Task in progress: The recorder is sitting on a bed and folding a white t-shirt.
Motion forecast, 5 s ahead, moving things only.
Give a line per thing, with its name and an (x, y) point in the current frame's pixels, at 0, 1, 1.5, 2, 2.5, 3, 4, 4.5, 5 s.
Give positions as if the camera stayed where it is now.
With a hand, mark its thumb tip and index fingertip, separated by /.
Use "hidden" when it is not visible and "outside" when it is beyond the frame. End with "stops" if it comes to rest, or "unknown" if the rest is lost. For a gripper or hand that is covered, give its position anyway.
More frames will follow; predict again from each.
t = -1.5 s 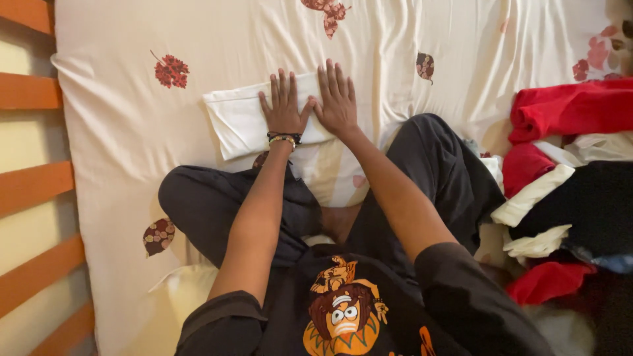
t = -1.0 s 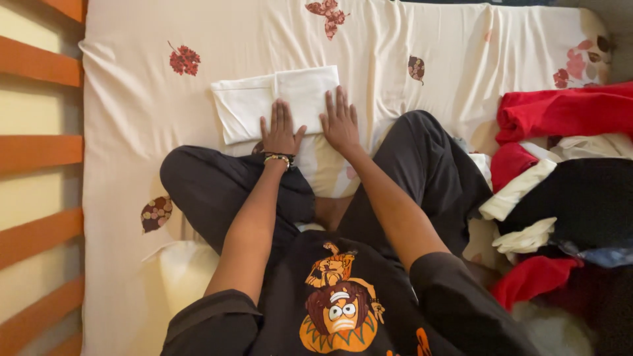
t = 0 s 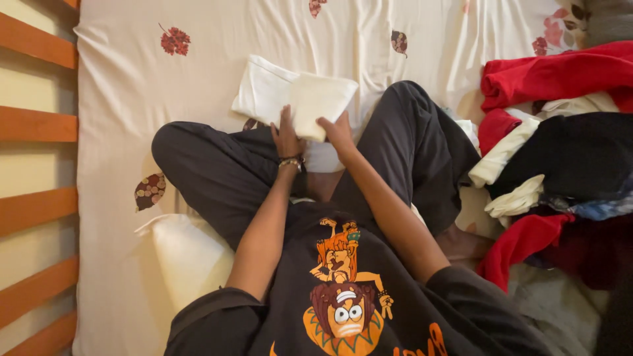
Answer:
folded white t-shirt: (295, 97) (295, 104) (286, 96) (277, 95) (279, 90) (291, 69) (302, 66) stops
left hand: (305, 131)/(289, 106) (302, 133)/(300, 121) (294, 127)/(285, 122) (271, 114)/(262, 117) (269, 107)/(256, 113) (272, 71)/(255, 72) (279, 61)/(270, 62) (275, 55)/(267, 57) (295, 57)/(288, 42)
right hand: (319, 118)/(330, 108) (325, 104)/(321, 86) (317, 99)/(314, 83) (298, 87)/(306, 86) (304, 80)/(311, 85) (323, 73)/(325, 76) (329, 75)/(333, 76) (322, 68)/(333, 56) (302, 65)/(305, 41)

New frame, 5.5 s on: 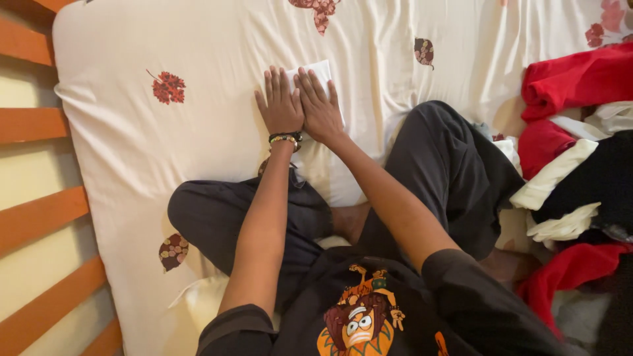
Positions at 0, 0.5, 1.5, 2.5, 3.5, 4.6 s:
folded white t-shirt: (303, 97) (303, 97) (299, 101) (299, 106) (306, 132) (298, 100)
left hand: (295, 90)/(280, 69) (290, 87)/(272, 67) (284, 90)/(271, 70) (272, 118)/(262, 107) (285, 144)/(273, 129) (303, 91)/(296, 73)
right hand: (299, 101)/(298, 75) (295, 97)/(297, 70) (289, 80)/(293, 57) (314, 95)/(328, 81) (332, 142)/(320, 114) (306, 91)/(313, 63)

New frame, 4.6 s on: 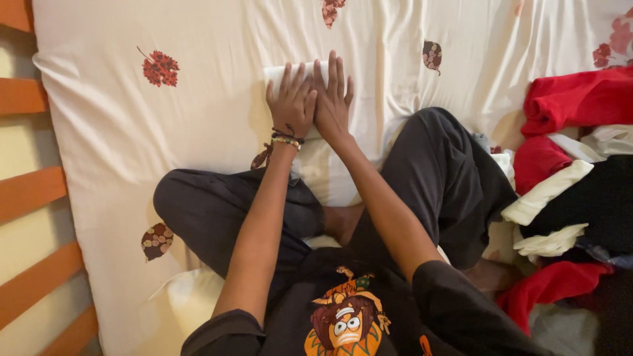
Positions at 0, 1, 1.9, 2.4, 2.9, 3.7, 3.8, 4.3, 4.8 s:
folded white t-shirt: (305, 97) (309, 96) (308, 101) (196, 73) (93, 95) (99, 99) (103, 101) (97, 114) (97, 114)
left hand: (311, 89)/(305, 68) (296, 90)/(268, 70) (280, 102)/(280, 106) (163, 96)/(160, 91) (71, 129)/(71, 117) (66, 107)/(30, 98) (69, 114)/(28, 110) (177, 124)/(147, 114) (329, 148)/(294, 119)
right hand: (314, 89)/(323, 60) (326, 80)/(339, 57) (338, 94)/(336, 107) (211, 63)/(216, 53) (76, 113)/(46, 89) (82, 126)/(48, 86) (85, 130)/(60, 75) (184, 132)/(191, 86) (299, 151)/(300, 133)

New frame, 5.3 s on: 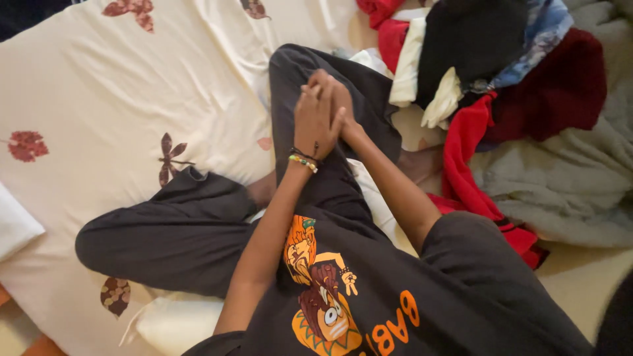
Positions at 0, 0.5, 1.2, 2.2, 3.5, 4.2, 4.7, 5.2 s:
cream-white garment with print: (408, 61) (408, 61) (368, 50) (194, 76) (159, 111) (165, 133) (159, 142) (154, 186)
left hand: (340, 110)/(324, 80) (416, 113)/(424, 93) (343, 61)/(358, 59) (192, 122)/(164, 99) (85, 134)/(91, 131) (170, 168)/(193, 169) (97, 187)/(102, 170) outside/(11, 185)
right hand: (305, 89)/(313, 88) (406, 70)/(422, 63) (408, 57)/(407, 32) (187, 108)/(188, 106) (159, 106)/(186, 87) (158, 152)/(165, 165) (163, 165)/(157, 170) (214, 132)/(213, 131)

